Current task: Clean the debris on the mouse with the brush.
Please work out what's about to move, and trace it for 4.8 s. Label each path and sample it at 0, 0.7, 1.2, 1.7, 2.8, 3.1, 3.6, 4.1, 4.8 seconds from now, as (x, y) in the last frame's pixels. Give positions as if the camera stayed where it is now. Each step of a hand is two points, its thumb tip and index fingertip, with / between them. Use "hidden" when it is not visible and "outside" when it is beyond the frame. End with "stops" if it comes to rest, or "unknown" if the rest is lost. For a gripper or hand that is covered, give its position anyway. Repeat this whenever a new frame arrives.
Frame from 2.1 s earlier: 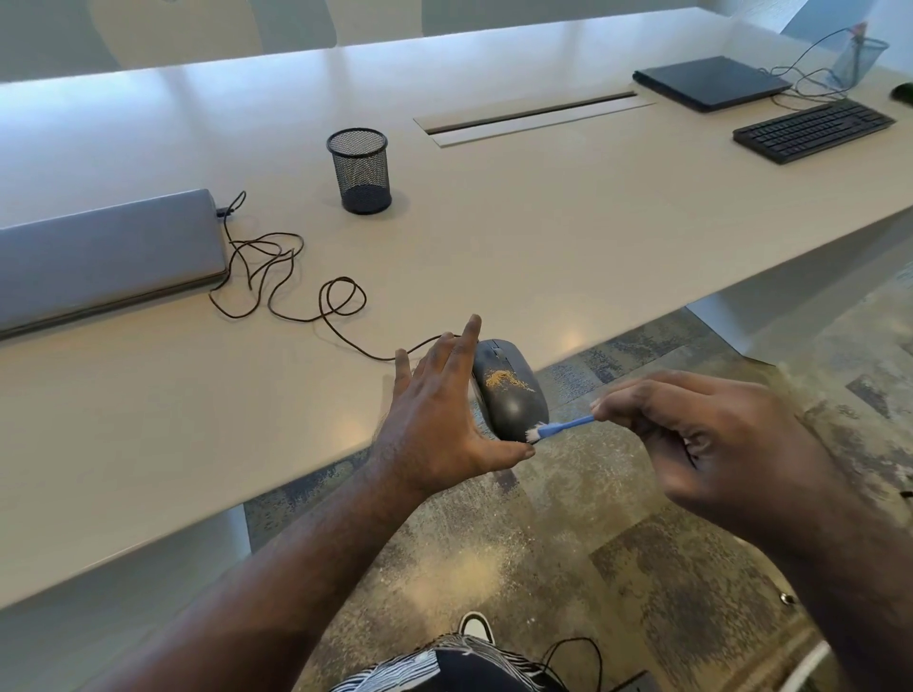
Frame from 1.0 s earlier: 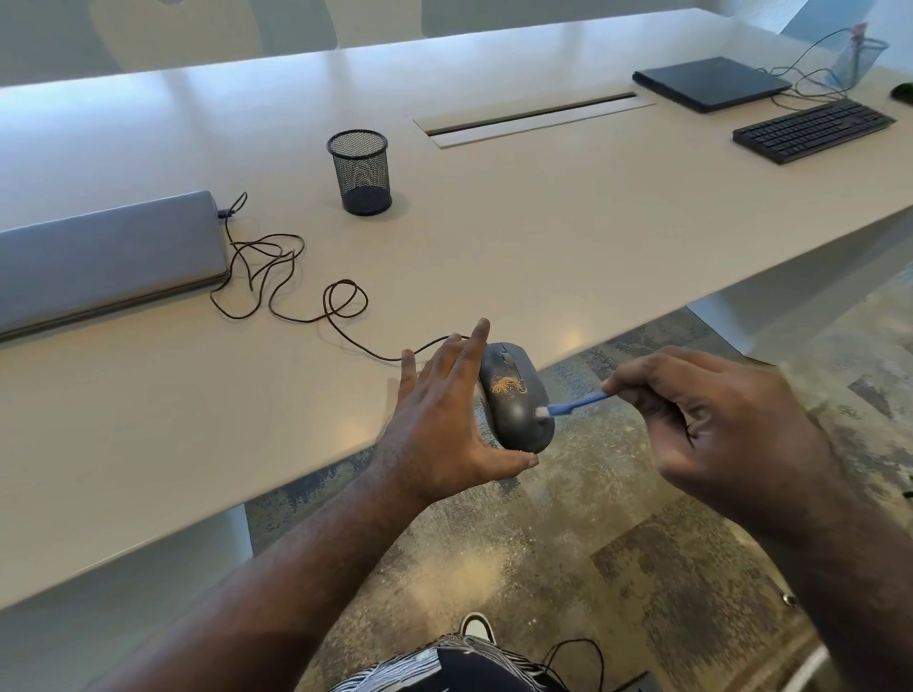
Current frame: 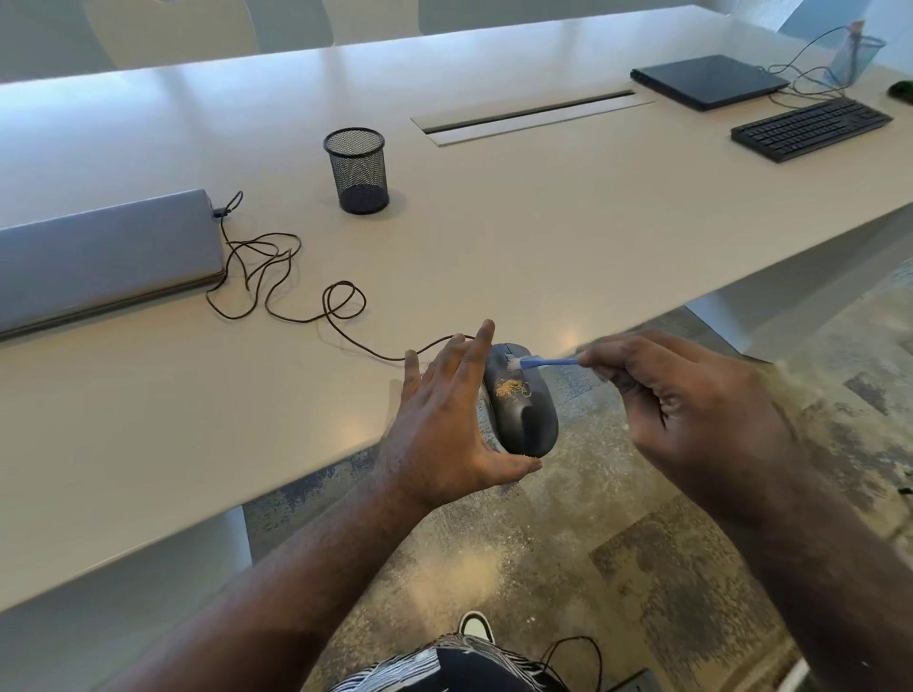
small blue brush: (559, 361) (567, 372) (558, 338) (553, 335) (535, 366) (544, 392) (554, 395) (574, 428) (564, 372)
left hand: (547, 463)/(484, 313) (540, 467)/(476, 311) (551, 476)/(481, 311) (551, 478)/(487, 313) (554, 483)/(490, 317) (548, 481)/(481, 315) (546, 476)/(479, 315) stops
right hand: (609, 371)/(587, 352) (613, 374)/(590, 352) (590, 340)/(571, 324) (586, 337)/(565, 321) (589, 373)/(553, 356) (592, 389)/(556, 373) (605, 390)/(565, 377) (630, 418)/(588, 415) (624, 389)/(589, 368)

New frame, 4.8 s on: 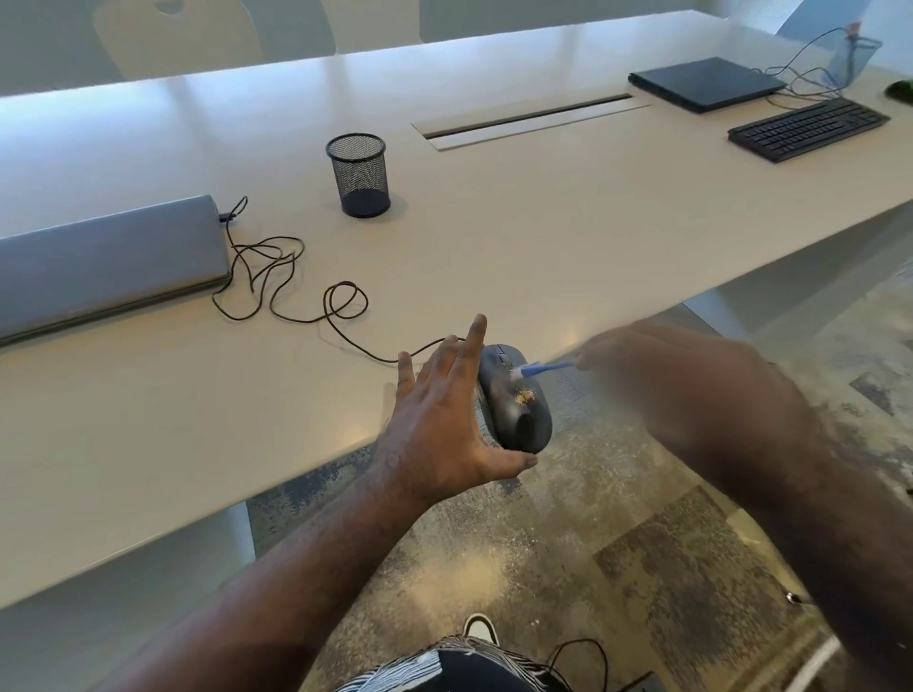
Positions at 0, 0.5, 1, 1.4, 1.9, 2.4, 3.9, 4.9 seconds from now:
dark grey wired mouse: (515, 398) (512, 394) (501, 387) (498, 381) (493, 375) (491, 375) (491, 380) (498, 389)
small blue brush: (561, 365) (552, 376) (549, 392) (561, 388) (571, 401) (569, 410) (575, 404) (545, 363)
left hand: (542, 462)/(476, 307) (538, 458)/(472, 305) (531, 446)/(458, 299) (527, 440)/(453, 297) (525, 433)/(447, 295) (525, 431)/(445, 295) (524, 439)/(446, 298) (525, 451)/(456, 300)
right hand: (619, 381)/(585, 361) (609, 385)/(573, 370) (603, 396)/(566, 382) (619, 397)/(582, 383) (622, 410)/(593, 389) (616, 403)/(593, 389) (626, 408)/(596, 386) (597, 377)/(569, 352)

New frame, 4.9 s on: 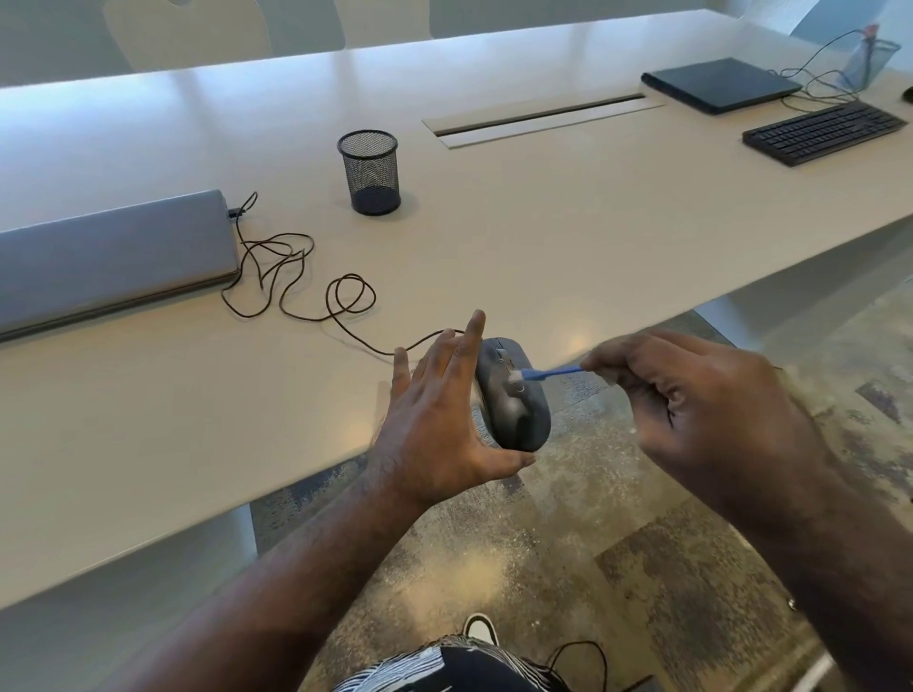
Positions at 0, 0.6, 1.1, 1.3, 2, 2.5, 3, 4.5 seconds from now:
dark grey wired mouse: (514, 394) (515, 398) (516, 400) (513, 397) (507, 388) (501, 392) (498, 384) (501, 395)
small blue brush: (564, 370) (533, 395) (533, 401) (558, 389) (564, 399) (565, 420) (578, 421) (566, 361)
left hand: (539, 458)/(472, 303) (545, 463)/(476, 303) (546, 471)/(477, 303) (543, 464)/(472, 303) (536, 453)/(461, 295) (531, 457)/(457, 299) (531, 447)/(448, 298) (524, 466)/(448, 313)
right hand: (617, 385)/(590, 359) (587, 404)/(548, 382) (593, 405)/(550, 387) (607, 391)/(568, 375) (625, 418)/(589, 390) (623, 421)/(586, 398) (634, 427)/(604, 405) (622, 341)/(589, 330)

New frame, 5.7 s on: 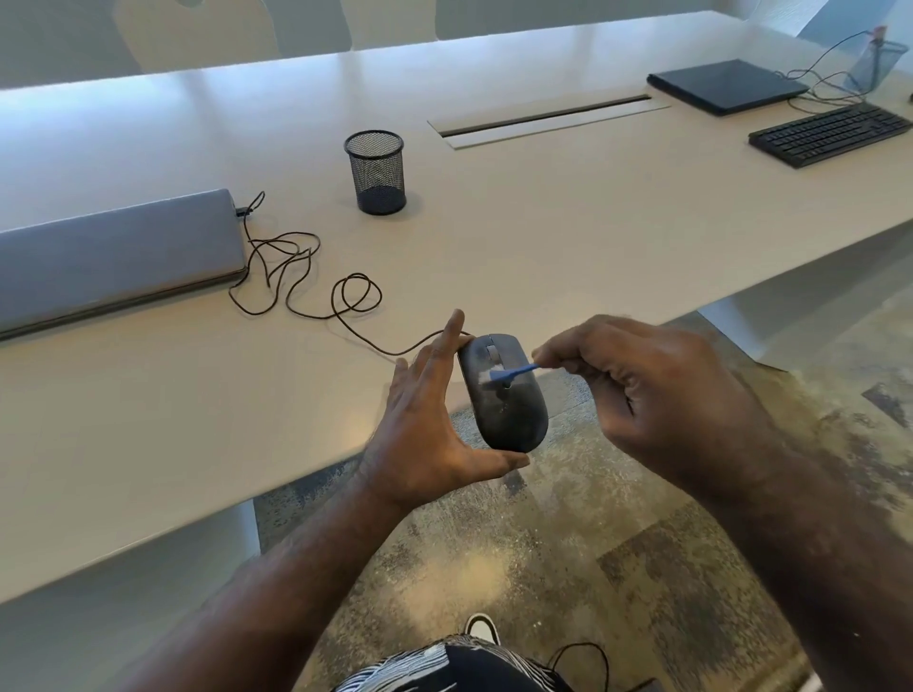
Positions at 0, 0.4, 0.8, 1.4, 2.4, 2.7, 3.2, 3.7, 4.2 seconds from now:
small blue brush: (528, 368) (515, 339) (503, 352) (514, 363) (555, 396) (578, 414) (576, 417) (580, 392) (555, 374)
left hand: (529, 463)/(455, 308) (538, 466)/(463, 303) (538, 467)/(455, 302) (539, 468)/(457, 300) (532, 464)/(452, 299) (528, 454)/(443, 296) (525, 442)/(430, 298) (525, 438)/(429, 298) (527, 451)/(439, 291)
right hand: (582, 373)/(540, 353) (565, 346)/(525, 327) (553, 354)/(510, 338) (568, 377)/(521, 357) (621, 407)/(573, 393) (633, 413)/(589, 400) (633, 413)/(598, 398) (641, 395)/(614, 371) (606, 375)/(576, 358)

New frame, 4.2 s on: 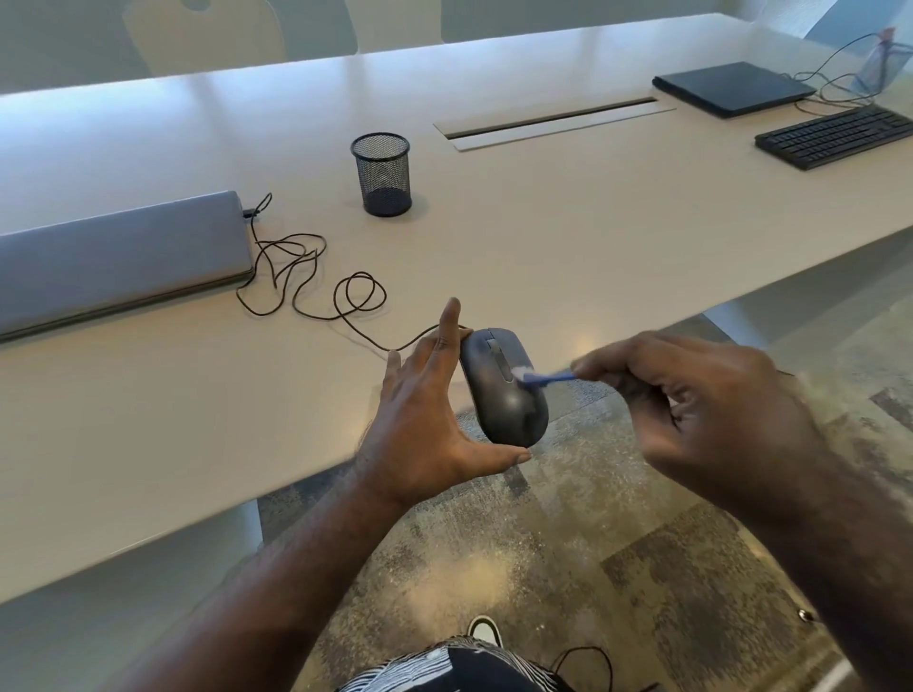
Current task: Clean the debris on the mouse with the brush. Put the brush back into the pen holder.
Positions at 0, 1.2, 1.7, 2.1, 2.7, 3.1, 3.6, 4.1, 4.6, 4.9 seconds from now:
dark grey wired mouse: (505, 387) (519, 397) (510, 392) (505, 387) (506, 392) (499, 390) (498, 381) (511, 389) (438, 332) (430, 326)
small blue brush: (562, 375) (514, 354) (547, 369) (546, 377) (570, 332) (552, 379) (564, 392) (512, 363) (572, 278) (507, 275)
left hand: (533, 453)/(445, 292) (545, 469)/(456, 289) (539, 462)/(446, 286) (534, 452)/(438, 281) (533, 457)/(440, 286) (530, 454)/(433, 285) (531, 442)/(427, 279) (540, 452)/(441, 281) (469, 386)/(364, 243) (455, 376)/(366, 247)
right hand: (613, 377)/(583, 360) (569, 374)/(527, 356) (605, 377)/(563, 357) (604, 382)/(563, 364) (626, 329)/(592, 315) (600, 366)/(570, 360) (614, 393)/(577, 381) (566, 375)/(521, 366) (628, 284)/(611, 272) (542, 289)/(529, 278)

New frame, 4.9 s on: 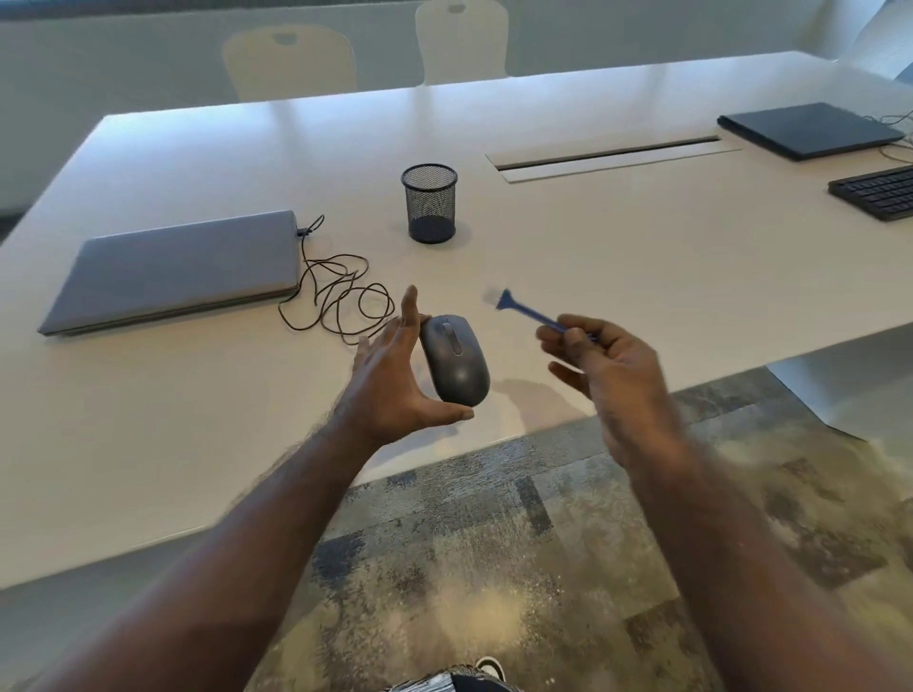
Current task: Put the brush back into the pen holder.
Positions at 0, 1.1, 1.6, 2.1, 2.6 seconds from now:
small blue brush: (536, 315) (484, 319) (515, 291) (468, 177) (425, 165)
left hand: (474, 412)/(400, 278) (465, 401)/(405, 295) (389, 344)/(366, 309) (305, 351)/(273, 319) (304, 352)/(275, 319)
right hand: (571, 334)/(559, 321) (510, 328)/(505, 326) (544, 294)/(543, 290) (491, 165)/(494, 162) (438, 153)/(435, 148)

